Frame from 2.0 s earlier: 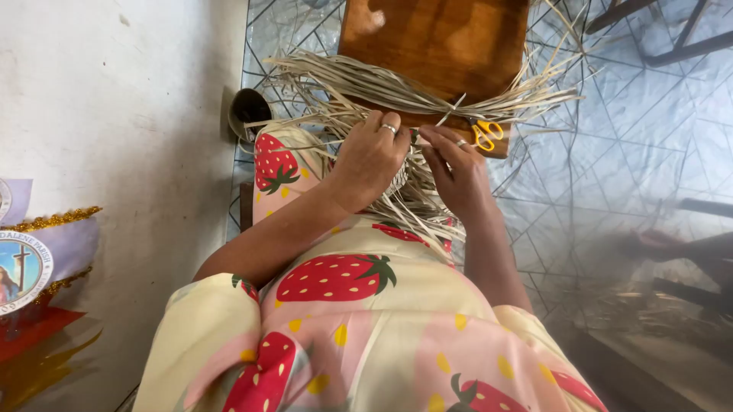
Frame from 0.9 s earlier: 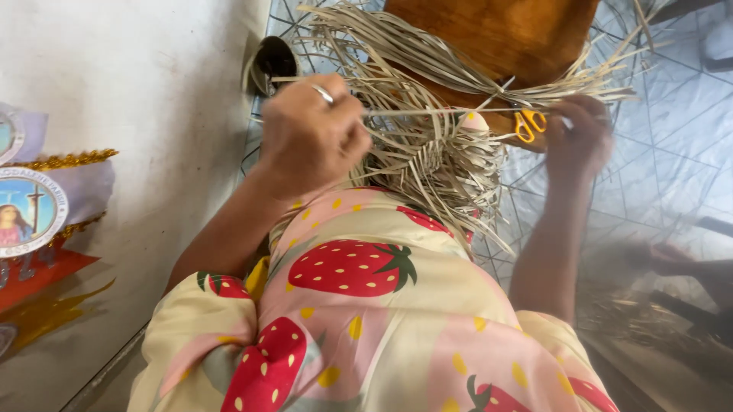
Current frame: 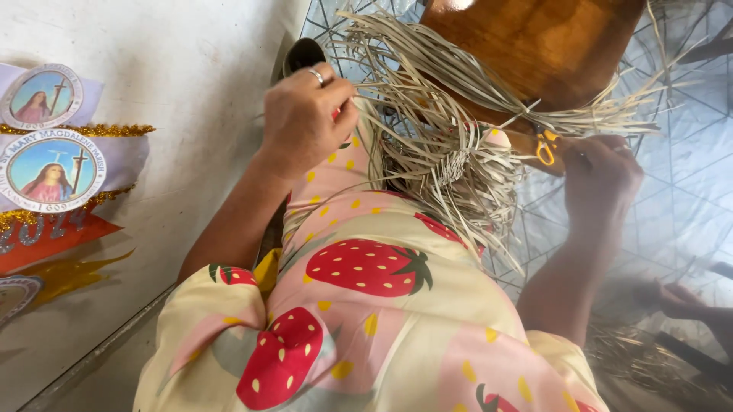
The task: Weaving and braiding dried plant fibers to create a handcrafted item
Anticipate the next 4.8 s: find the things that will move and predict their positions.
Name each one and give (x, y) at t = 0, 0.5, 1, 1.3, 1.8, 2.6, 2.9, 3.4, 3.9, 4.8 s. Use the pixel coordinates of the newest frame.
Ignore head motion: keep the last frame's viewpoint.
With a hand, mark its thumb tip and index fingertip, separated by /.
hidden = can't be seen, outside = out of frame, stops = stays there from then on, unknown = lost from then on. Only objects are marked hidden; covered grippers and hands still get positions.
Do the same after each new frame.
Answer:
single dried straw strip: (447, 118) (425, 123) (441, 39) (368, 60) (405, 87) (483, 145) (485, 152) (481, 145) (473, 121) (520, 126)
left hand: (350, 100)/(344, 102) (367, 96)/(368, 98) (423, 73)/(444, 77) (350, 10)/(367, 4) (380, 39)/outside (491, 139)/(496, 139) (482, 147)/(491, 142) (484, 140)/(481, 142) (435, 81)/(467, 54) (435, 140)/(429, 148)
right hand: (565, 146)/(567, 144) (482, 144)/(480, 140) (424, 219)/(429, 220) (479, 233)/(484, 237) (594, 176)/(591, 183) (516, 161)/(520, 162) (495, 162)/(490, 161) (488, 152)/(482, 158) (506, 166)/(506, 175) (656, 144)/(651, 122)

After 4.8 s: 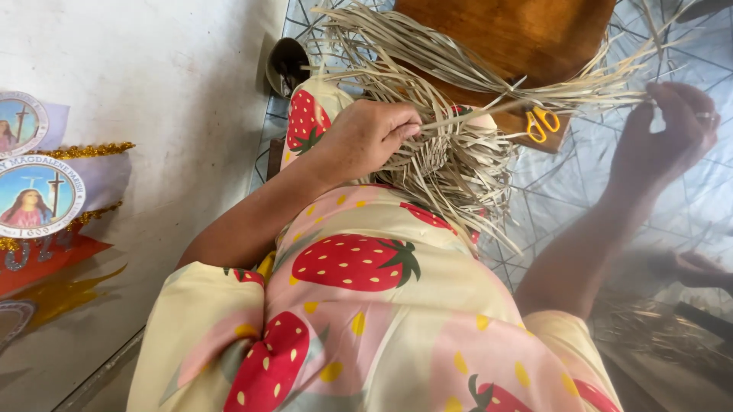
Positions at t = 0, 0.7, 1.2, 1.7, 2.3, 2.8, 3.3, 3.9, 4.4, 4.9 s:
single dried straw strip: (504, 106) (388, 89) (356, 100) hidden hidden hidden hidden hidden hidden hidden
left hand: (416, 129)/(411, 138) (315, 61)/(308, 72) (249, 40)/(239, 37) (448, 136)/(435, 131) (433, 139)/(431, 140) (434, 135)/(435, 128) (425, 132)/(425, 131) (432, 135)/(430, 130) (430, 123)/(428, 130) (433, 124)/(434, 126)
right hand: (651, 111)/(643, 89) (498, 155)/(498, 154) (484, 162)/(483, 157) (458, 141)/(461, 134) (442, 147)/(446, 136) (445, 148)/(451, 139) (441, 144)/(447, 136) (440, 130)/(451, 120) (438, 158)/(440, 152) (432, 151)/(437, 148)

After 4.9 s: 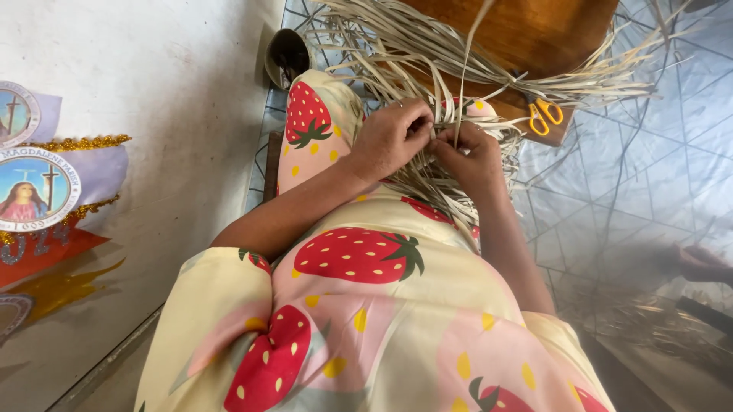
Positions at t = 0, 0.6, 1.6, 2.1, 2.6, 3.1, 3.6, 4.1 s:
left hand: (431, 119)/(432, 120) (437, 124)/(437, 114) (439, 115)/(434, 120) (434, 122)/(435, 116) (429, 118)/(414, 121) (450, 109)/(434, 124) (442, 120)/(417, 127) (373, 26)/(374, 28)
right hand: (430, 146)/(436, 143) (494, 140)/(491, 140) (450, 139)/(456, 122) (467, 131)/(476, 131) (607, 116)/outside (453, 133)/(458, 126) (443, 159)/(444, 154) (423, 190)/(434, 200)

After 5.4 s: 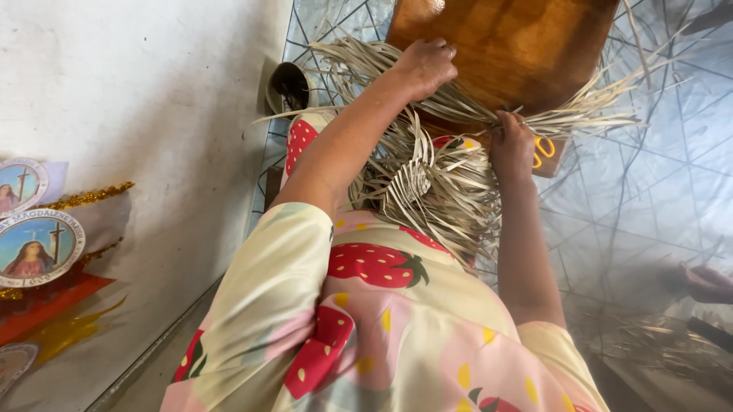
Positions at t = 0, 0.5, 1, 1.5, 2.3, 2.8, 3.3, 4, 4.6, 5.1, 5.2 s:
tied bundle of dried straw strips: (481, 114) (491, 95) (480, 107) (460, 129) stops
single dried straw strip: hidden hidden hidden (442, 150) (466, 133) (434, 195) (435, 178) (409, 164) (342, 125) (336, 134) (338, 131)
right hand: (500, 131)/(496, 111) (521, 119)/(527, 105) (519, 103)/(524, 95) (449, 163)/(443, 155) (542, 163)/(553, 151) (434, 227)/(442, 225) (494, 224)/(504, 219) (456, 164)/(453, 154) (450, 184)/(450, 184) (445, 184)/(445, 176) (442, 183)/(442, 173)

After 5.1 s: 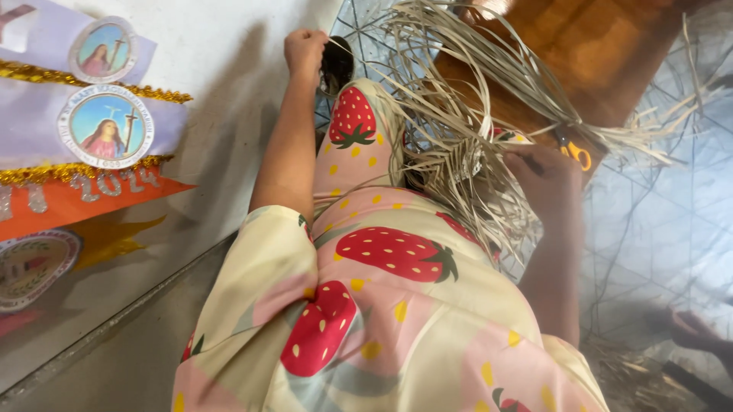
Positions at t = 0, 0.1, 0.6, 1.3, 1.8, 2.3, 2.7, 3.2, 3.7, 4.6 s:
single dried straw strip: (401, 97) (403, 95) (403, 89) (395, 87) (410, 81) hidden hidden hidden hidden hidden
left hand: (326, 33)/(325, 41) (322, 28)/(323, 36) (332, 25)/(334, 26) (327, 38)/(328, 42) (357, 46)/(363, 24) (477, 136)/(472, 130) (467, 127)/(472, 131) (476, 126)/(479, 125) (471, 135)/(473, 131) (469, 137)/(475, 137)
right hand: (509, 159)/(509, 151) (504, 157)/(506, 148) (512, 158)/(511, 153) (496, 153)/(497, 147) (501, 155)/(503, 151) (494, 142)/(495, 131) (483, 136)/(487, 130) (483, 133)/(485, 127) (482, 127)/(488, 126) (472, 167)/(471, 167)

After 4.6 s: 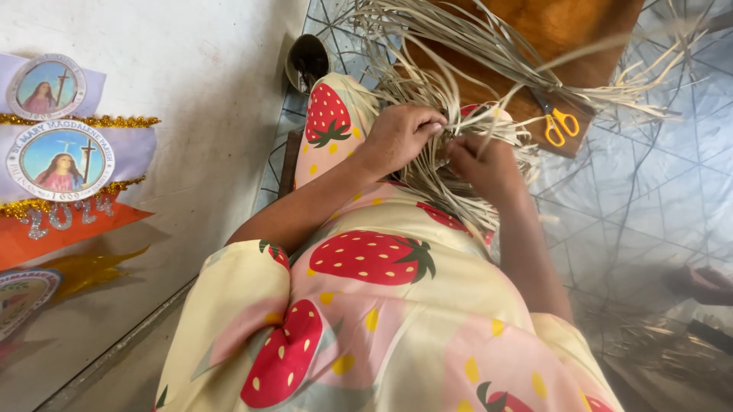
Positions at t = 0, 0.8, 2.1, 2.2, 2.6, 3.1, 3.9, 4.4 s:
partly woven straw piece: (444, 154) (452, 155) (452, 152) (451, 155) (473, 97) (461, 128) (459, 141) (472, 138)
left hand: (440, 123)/(447, 122) (435, 132)/(433, 135) (443, 121)/(427, 126) (449, 136)/(423, 136) (455, 87)/(427, 123) (450, 123)/(416, 142) (446, 143)/(434, 118) (463, 134)/(425, 148)
right hand: (448, 152)/(447, 152) (496, 136)/(486, 140) (425, 194)/(430, 194) (416, 198)/(418, 191) (486, 136)/(482, 143) (467, 128)/(477, 124) (443, 176)/(443, 168) (518, 227)/(520, 236)

